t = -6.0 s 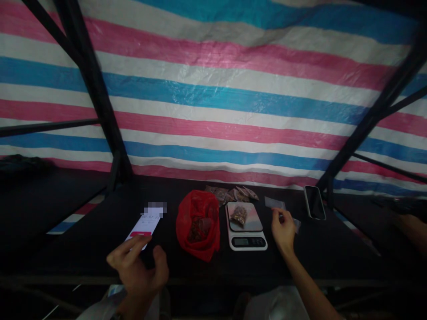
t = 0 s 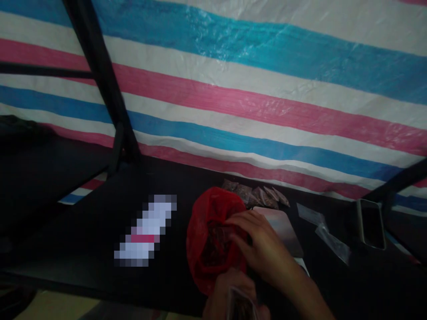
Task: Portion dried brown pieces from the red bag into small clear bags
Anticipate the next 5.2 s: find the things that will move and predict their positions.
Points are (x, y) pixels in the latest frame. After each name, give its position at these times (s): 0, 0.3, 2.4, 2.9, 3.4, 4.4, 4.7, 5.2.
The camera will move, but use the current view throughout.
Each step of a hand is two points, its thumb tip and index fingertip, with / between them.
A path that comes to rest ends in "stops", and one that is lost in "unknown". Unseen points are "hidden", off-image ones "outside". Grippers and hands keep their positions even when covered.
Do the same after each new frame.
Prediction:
red plastic bag: (212, 238) (212, 238) (212, 238) (225, 238) (220, 229) (213, 223) stops
small clear bag of brown pieces: hidden hidden (205, 292) (167, 256) (216, 301) (198, 222) (206, 227) (220, 233)
small clear plastic cup: hidden hidden (241, 243) hidden hidden hidden (233, 223) (228, 224)
right hand: (233, 232)/(224, 226) (231, 230)/(221, 224) (254, 241)/(237, 240) (257, 261)/(237, 260) (234, 256)/(226, 254) (235, 243)/(217, 238) (241, 229)/(233, 218) (250, 233)/(221, 220)

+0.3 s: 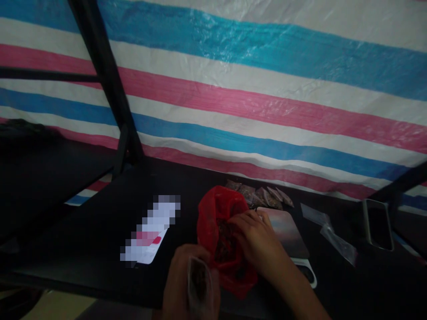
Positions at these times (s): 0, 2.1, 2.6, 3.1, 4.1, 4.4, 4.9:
red plastic bag: (222, 236) (222, 236) (231, 239) (225, 230) (219, 224) stops
small clear bag of brown pieces: hidden (211, 293) (174, 256) (222, 302) (203, 222) (211, 228) (225, 233)
small clear plastic cup: hidden (246, 243) hidden hidden hidden (237, 224) (233, 225)
right hand: (236, 230)/(225, 224) (260, 242)/(242, 240) (263, 261)/(243, 261) (240, 256)/(231, 255) (240, 244)/(222, 238) (246, 229)/(238, 218) (255, 234)/(227, 220)

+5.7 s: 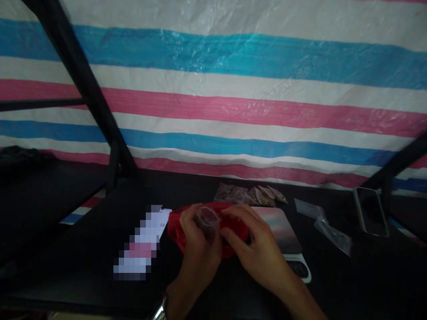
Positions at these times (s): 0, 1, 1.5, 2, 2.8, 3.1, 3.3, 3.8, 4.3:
small clear bag of brown pieces: (207, 223) (272, 225) (272, 225) (271, 224) (281, 219) (271, 229) (262, 228) stops
left hand: (214, 225)/(200, 207) (216, 251)/(218, 249) (207, 248)/(202, 252) (210, 249)/(209, 249) (251, 216)/(248, 206) (263, 210)/(262, 220) (254, 213)/(251, 227) (251, 217)/(253, 221) (256, 218)/(257, 222)
right hand: (223, 229)/(216, 217) (315, 204)/(305, 202) (288, 206)/(281, 206) (279, 212)/(274, 210) (285, 212)/(282, 215) (278, 213)/(276, 204) (271, 214)/(273, 203) (267, 215)/(266, 206) (266, 216)/(267, 204)

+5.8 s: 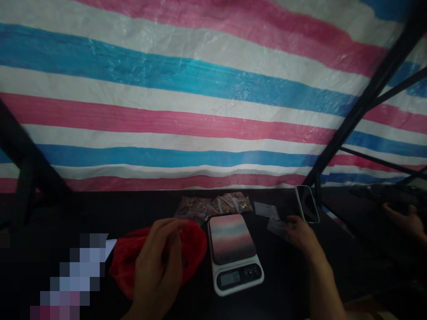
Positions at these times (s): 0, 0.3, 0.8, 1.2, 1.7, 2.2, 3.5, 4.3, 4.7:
red plastic bag: (157, 256) (157, 256) (157, 256) (157, 256) (157, 256) (157, 256) (166, 243) (136, 266) (136, 266)
small clear zip bag: (280, 229) (235, 245) (208, 245) (183, 265) (130, 275) (131, 285) (107, 279) (113, 255) (128, 257)
small clear plastic cup: hidden hidden hidden hidden hidden hidden (184, 246) (166, 251) (174, 260)
left hand: (176, 232)/(187, 227) (216, 245)/(216, 224) (201, 241)/(216, 230) (210, 255)/(218, 235) (166, 259)/(190, 244) (149, 288)/(161, 272) (141, 258)/(127, 262) (141, 247)/(122, 216) (150, 240)/(144, 222)
right hand: (284, 225)/(284, 219) (245, 234)/(239, 210) (229, 231)/(232, 198) (213, 250)/(202, 217) (176, 268)/(148, 258) (179, 264)/(170, 254) (188, 254)/(182, 240) (175, 256)/(166, 247) (185, 266)/(169, 260)

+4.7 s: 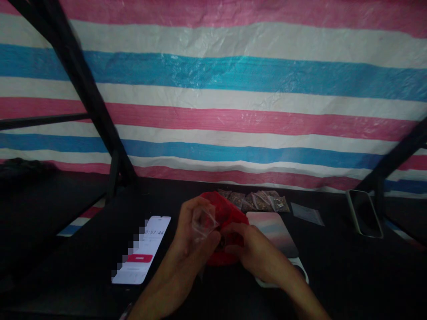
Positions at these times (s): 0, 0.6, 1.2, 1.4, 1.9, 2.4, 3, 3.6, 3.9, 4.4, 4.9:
small clear zip bag: (202, 226) (219, 233) (194, 227) (200, 229) (205, 233) (202, 231) (201, 230) (200, 229) (212, 233) (213, 233) (218, 261)
small clear plastic cup: (225, 240) (226, 228) (220, 228) (222, 230) hidden hidden hidden (218, 224) (220, 225) (218, 226) (226, 231)
left hand: (208, 218)/(200, 203) (227, 238)/(222, 215) (206, 223)/(196, 211) (208, 224)/(201, 216) (211, 231)/(209, 221) (206, 229)/(203, 216) (203, 225)/(199, 214) (205, 223)/(200, 215) (209, 231)/(216, 216) (217, 232)/(217, 215) (224, 250)/(220, 241)
right hand: (229, 248)/(216, 240) (232, 236)/(213, 223) (228, 232)/(214, 224) (234, 235)/(218, 224) (234, 233)/(219, 222) (241, 237)/(228, 231) (226, 251)/(208, 245) (220, 233)/(212, 220) (226, 232)/(210, 217) (227, 227)/(210, 218) (234, 233)/(221, 228)

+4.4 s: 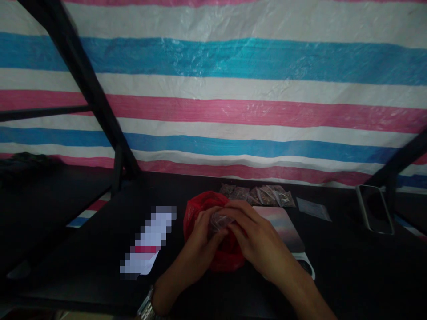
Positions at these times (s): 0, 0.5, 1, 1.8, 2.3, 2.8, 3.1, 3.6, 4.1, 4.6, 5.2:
red plastic bag: (212, 228) (212, 228) (212, 228) (212, 228) (226, 234) (227, 233) (227, 231) (233, 234) (228, 233) (235, 231) (235, 231)
small clear zip bag: (218, 226) (224, 254) (222, 266) (203, 251) (189, 243) (192, 244) (185, 241) (205, 247) (190, 238) (208, 235) (217, 237)
small clear plastic cup: (223, 220) (231, 225) (231, 218) (228, 235) (238, 239) hidden hidden hidden hidden (228, 218) (224, 228)
left hand: (222, 226)/(222, 208) (230, 243)/(225, 234) (234, 251)/(225, 246) (217, 240)/(207, 235) (206, 243)/(195, 234) (210, 242)/(200, 235) (208, 240)/(197, 235) (215, 251)/(214, 237) (208, 237)/(199, 227) (217, 235)/(204, 216) (223, 239)/(218, 215)
right hand: (233, 221)/(215, 211) (239, 227)/(225, 221) (237, 222)/(231, 222) (241, 239)/(226, 235) (249, 244)/(235, 240) (246, 238)/(233, 227) (244, 241)/(229, 228) (243, 230)/(230, 228) (242, 244)/(225, 240) (231, 228)/(223, 214) (238, 234)/(213, 219)

